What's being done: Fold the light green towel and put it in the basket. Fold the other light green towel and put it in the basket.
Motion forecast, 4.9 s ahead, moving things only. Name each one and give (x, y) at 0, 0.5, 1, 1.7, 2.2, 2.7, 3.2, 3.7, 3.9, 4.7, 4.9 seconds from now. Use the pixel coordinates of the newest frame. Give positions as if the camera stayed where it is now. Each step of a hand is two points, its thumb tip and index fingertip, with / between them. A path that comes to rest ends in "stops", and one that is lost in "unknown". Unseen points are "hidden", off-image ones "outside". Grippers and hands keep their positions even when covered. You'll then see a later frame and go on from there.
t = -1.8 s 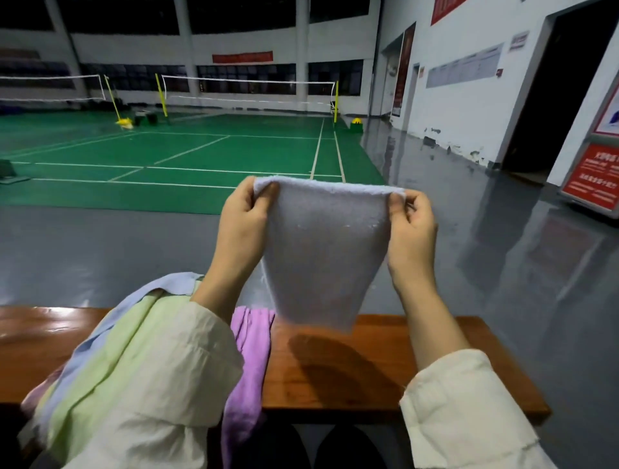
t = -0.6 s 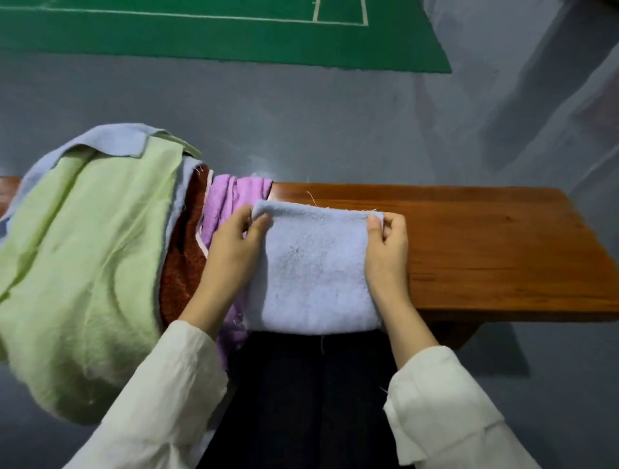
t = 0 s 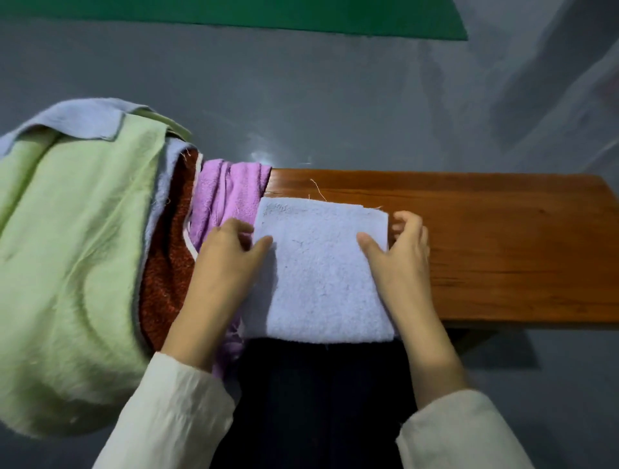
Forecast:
light blue towel: (317, 271) (334, 281) (342, 286) outside outside outside outside outside outside outside hidden
left hand: (268, 233)/(254, 228) (295, 268)/(273, 275) (303, 247)/(301, 261) outside unknown
right hand: (361, 234)/(391, 217) (375, 277)/(403, 289) (393, 268)/(388, 261) outside unknown

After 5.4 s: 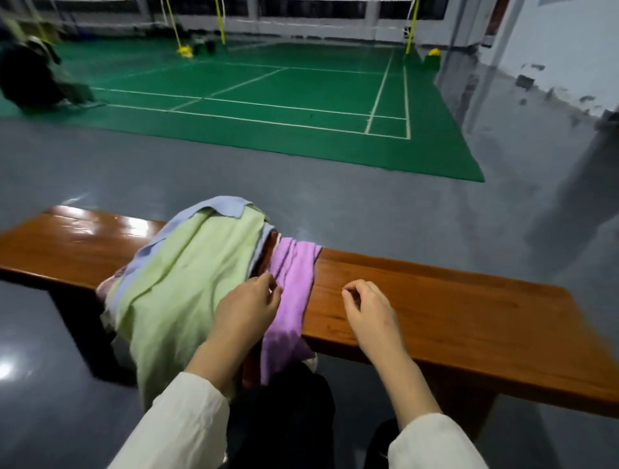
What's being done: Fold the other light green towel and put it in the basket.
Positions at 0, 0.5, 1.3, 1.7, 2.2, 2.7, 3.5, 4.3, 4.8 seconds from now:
light green towel: (189, 285) (189, 285) (196, 289) (205, 288) (230, 292) (337, 284) (346, 323) (361, 330) (361, 329)
left hand: (278, 282)/(271, 287) (195, 265)/(192, 267) (158, 268)/(153, 275) (164, 231)/(169, 242) (208, 220)/(206, 224) (345, 200)/(343, 192) (365, 326)/(358, 332) (352, 334)/(352, 332) (348, 324)/(350, 331)
right hand: (347, 288)/(346, 287) (255, 266)/(256, 267) (234, 262)/(242, 263) (271, 253)/(266, 247) (291, 233)/(283, 232) (427, 227)/(414, 224) (369, 313)/(364, 315) (384, 322)/(381, 330) (342, 327)/(340, 315)

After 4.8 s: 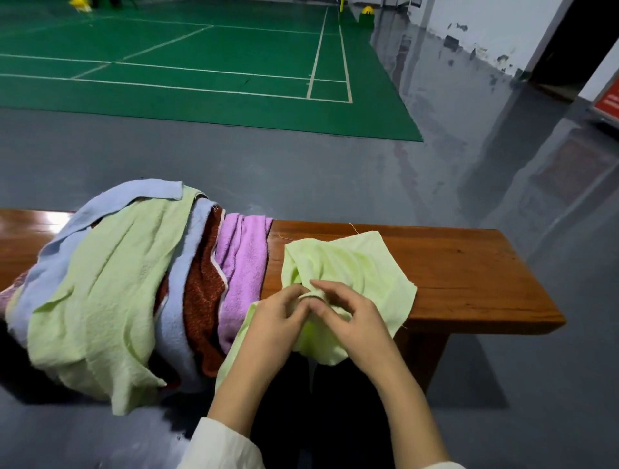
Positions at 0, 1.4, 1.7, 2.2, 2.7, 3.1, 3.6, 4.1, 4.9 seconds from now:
light green towel: (329, 300) (325, 307) (323, 307) (328, 303) (322, 305) (320, 314) (317, 316) (313, 323) (307, 331)
left hand: (314, 297)/(317, 304) (332, 334)/(319, 322) (266, 302)/(255, 296) (313, 328)/(309, 327) (345, 344)/(340, 296) (294, 318)/(295, 299) (294, 313)/(287, 307) (285, 307)/(280, 311) (269, 297)/(268, 280)
right hand: (308, 302)/(304, 289) (315, 334)/(312, 336) (327, 330)/(324, 336) (322, 336)/(320, 343) (324, 321)/(319, 327) (329, 324)/(329, 330) (335, 328)/(335, 333) (338, 326)/(337, 331) (339, 315)/(329, 308)

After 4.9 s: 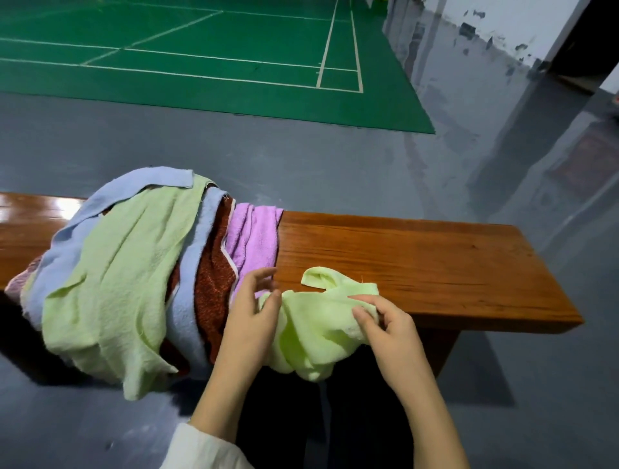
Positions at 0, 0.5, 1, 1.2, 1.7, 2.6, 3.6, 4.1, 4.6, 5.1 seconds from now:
light green towel: (321, 324) (338, 322) (342, 325) (340, 327) (340, 335) (311, 331) (303, 287) (302, 247) (315, 217) (322, 175)
left hand: (282, 288)/(282, 271) (339, 314)/(342, 276) (349, 319)/(357, 305) (339, 305)/(335, 306) (349, 304)/(337, 305) (269, 280)/(234, 299) (186, 224)/(176, 243) (162, 167)/(164, 158) (154, 90)/(148, 97) (167, 8)/(169, 28)
right hand: (353, 308)/(343, 301) (350, 299)/(336, 287) (358, 300)/(342, 290) (361, 303)/(341, 293) (346, 310)/(331, 302) (425, 295)/(407, 302) (440, 228)/(426, 239) (455, 151)/(438, 167) (495, 129)/(494, 149) (520, 46)/(498, 69)

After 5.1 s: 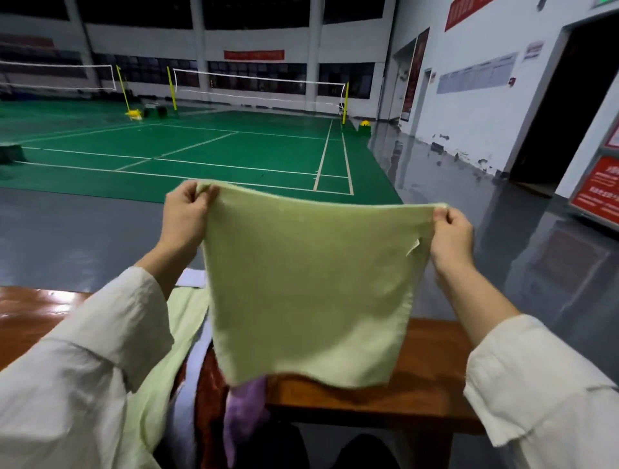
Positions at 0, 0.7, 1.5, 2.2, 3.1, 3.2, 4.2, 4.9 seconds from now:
light green towel: (311, 288) (320, 379) (324, 364) (322, 358) (343, 395) (343, 396) (339, 400) (332, 406)
left hand: (216, 187)/(216, 198) (229, 354)/(230, 360) (262, 309)/(256, 311) (280, 314)/(275, 304) (290, 394)/(285, 377) (291, 394)/(292, 379) (272, 443)/(281, 418) (266, 427)/(268, 427)
right hand: (439, 206)/(428, 220) (430, 369)/(420, 369) (280, 322)/(282, 329) (290, 327)/(286, 327) (296, 402)/(293, 400) (300, 400)/(296, 398) (314, 388)/(314, 382) (343, 383)/(333, 368)

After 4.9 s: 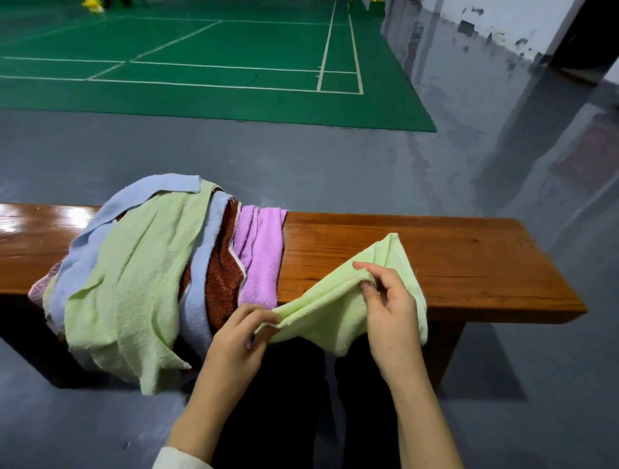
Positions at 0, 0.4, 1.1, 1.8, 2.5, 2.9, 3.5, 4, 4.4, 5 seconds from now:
light green towel: (348, 302) (337, 286) (350, 229) (353, 230) (328, 280) (325, 282) (325, 280) (419, 284) outside outside
left hand: (278, 324)/(281, 323) (271, 273)/(257, 267) (302, 68)/(308, 94) (294, 198)/(302, 212) (298, 235)/(286, 249) (297, 236)/(282, 244) (304, 255)/(293, 262) (394, 243)/(384, 240) outside outside
right hand: (360, 280)/(349, 265) (378, 248)/(377, 244) (483, 91)/(467, 90) (426, 204)/(416, 210) (377, 242)/(369, 251) (365, 244)/(371, 245) (354, 259)/(359, 268) (474, 272)/(471, 275) outside unknown

